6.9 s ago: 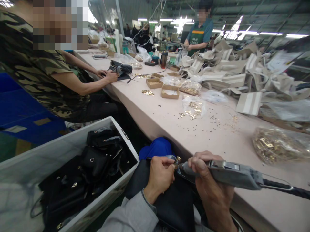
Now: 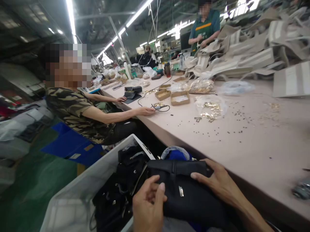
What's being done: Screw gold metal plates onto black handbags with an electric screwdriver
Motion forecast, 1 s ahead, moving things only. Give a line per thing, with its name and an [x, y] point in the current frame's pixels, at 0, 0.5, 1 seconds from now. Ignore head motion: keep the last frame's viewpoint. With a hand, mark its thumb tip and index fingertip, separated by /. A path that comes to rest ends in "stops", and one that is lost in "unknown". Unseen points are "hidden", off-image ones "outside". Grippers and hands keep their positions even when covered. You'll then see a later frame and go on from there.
left hand: [163, 185]/[158, 178] [182, 180]/[182, 177] [174, 181]/[175, 183]

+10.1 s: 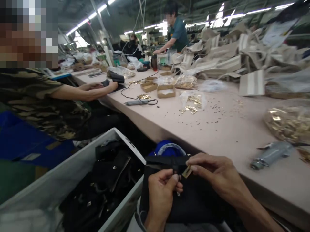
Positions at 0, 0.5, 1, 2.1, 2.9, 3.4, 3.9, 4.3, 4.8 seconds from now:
black handbag: [182, 193] [176, 194] [175, 195] [178, 194] [179, 191] [181, 195] [183, 195] [182, 196] [184, 197]
gold clasp plate: [187, 171] [176, 174] [174, 176] [177, 176] [178, 179] [180, 185] [182, 186] stops
left hand: [181, 174]/[179, 173] [176, 178]/[179, 172] [176, 179]/[179, 173] [175, 176]/[179, 172] [182, 179]/[181, 180] [182, 173]/[181, 181] [185, 175]/[181, 183] [185, 176]/[179, 184] [185, 176]/[182, 185]
right hand: [193, 169]/[190, 164] [177, 167]/[176, 171] [176, 168]/[175, 172] [179, 168]/[180, 178] [179, 171]/[181, 184] [183, 178]/[184, 191] [182, 184]/[186, 200] [181, 186]/[184, 201] [191, 194]/[183, 192]

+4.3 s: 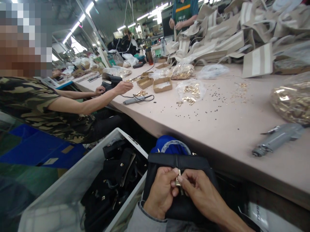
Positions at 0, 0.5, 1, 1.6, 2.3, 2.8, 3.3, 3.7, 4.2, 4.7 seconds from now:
black handbag: [178, 187] [180, 189] [184, 191] [185, 191] [183, 191] stops
gold clasp plate: [178, 179] [179, 179] [179, 167] [180, 153] [177, 152] [178, 155] [177, 156] [177, 157] [178, 158] [179, 159]
left hand: [180, 168]/[175, 176] [181, 168]/[179, 177] [179, 162]/[181, 168] [181, 159]/[182, 153] [179, 157]/[178, 154] [179, 158]/[178, 157] [179, 160]/[177, 158] [178, 164]/[180, 159] [183, 167]/[182, 159] [178, 159]/[179, 158]
right hand: [178, 178]/[181, 191] [186, 185]/[178, 184] [185, 163]/[182, 168] [178, 148]/[181, 154] [176, 157]/[178, 154] [177, 159]/[177, 152] [177, 157]/[177, 152] [177, 162]/[176, 153] [178, 163]/[176, 154] [179, 160]/[178, 156]

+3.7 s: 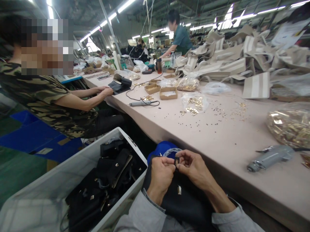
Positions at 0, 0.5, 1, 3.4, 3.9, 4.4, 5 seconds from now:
black handbag: [180, 197] [180, 197] [180, 197] hidden hidden [168, 172] [172, 194]
gold clasp plate: [177, 161] [178, 162] [179, 164] hidden hidden [165, 157] [170, 162]
small gold backing plate: hidden hidden hidden hidden hidden [173, 150] [171, 165]
right hand: [176, 166]/[176, 158] [177, 167]/[176, 159] [179, 164]/[177, 161] [184, 111]/[182, 110] [180, 106]/[178, 109] [173, 147]/[174, 145] [171, 158]/[171, 158]

